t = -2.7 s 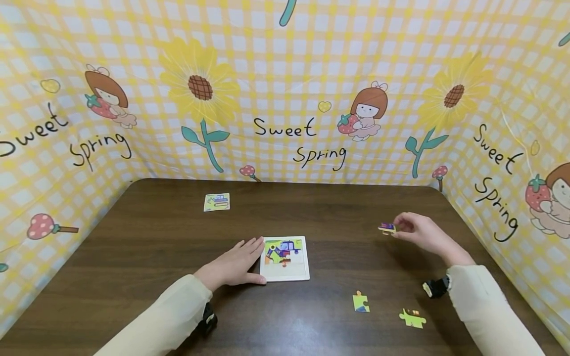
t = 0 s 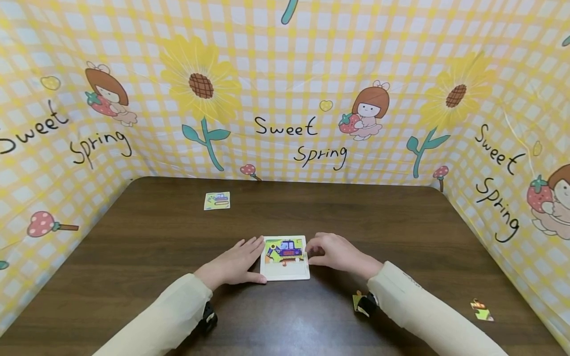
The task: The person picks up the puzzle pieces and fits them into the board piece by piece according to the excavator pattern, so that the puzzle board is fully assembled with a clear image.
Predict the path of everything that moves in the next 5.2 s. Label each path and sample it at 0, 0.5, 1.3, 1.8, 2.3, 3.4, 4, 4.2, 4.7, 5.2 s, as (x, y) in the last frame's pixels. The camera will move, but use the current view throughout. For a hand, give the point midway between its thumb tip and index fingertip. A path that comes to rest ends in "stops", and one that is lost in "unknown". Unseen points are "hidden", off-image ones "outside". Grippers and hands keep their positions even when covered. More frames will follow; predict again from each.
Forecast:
green puzzle piece with blue patch: (357, 301) (357, 301) (361, 302) (360, 302) (346, 287) (274, 270) stops
right hand: (298, 258) (329, 278) (358, 303) (357, 303) (342, 288) (272, 267) (270, 267) (268, 269) (270, 267) (308, 263)

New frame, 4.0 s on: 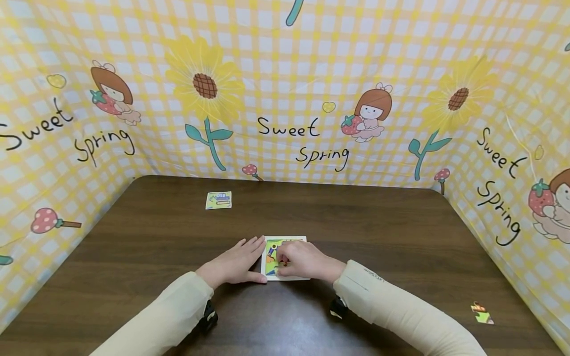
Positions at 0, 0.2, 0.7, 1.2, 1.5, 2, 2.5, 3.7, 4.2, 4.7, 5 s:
lime green puzzle piece with red edge: (413, 322) (413, 322) (413, 322) (413, 322) (413, 322) (413, 322) (413, 319) (318, 271) (289, 267) (285, 270) (285, 269)
right hand: (271, 267) (269, 268) (271, 267) (309, 263) (343, 275) (387, 302) (405, 316) (310, 271) (284, 269) (277, 271) (277, 271)

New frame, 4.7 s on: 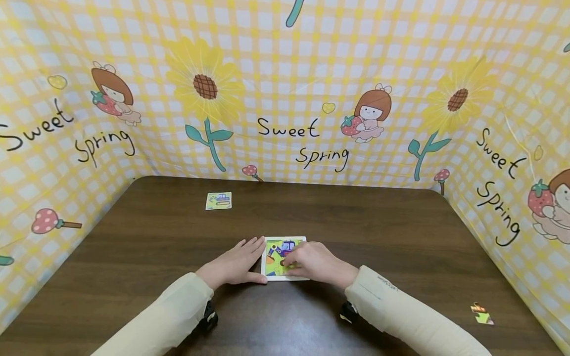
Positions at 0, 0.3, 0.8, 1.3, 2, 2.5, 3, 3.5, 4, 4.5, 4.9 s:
green puzzle piece with orange stripe: (482, 314) (482, 314) (482, 314) (482, 314) (482, 314) (482, 314) (479, 311) (482, 317) (458, 291) (384, 255) (341, 251)
right hand: (277, 271) (277, 272) (278, 272) (323, 259) (419, 279) (454, 303) (461, 308) (472, 315) (444, 290) (373, 255) (331, 251)

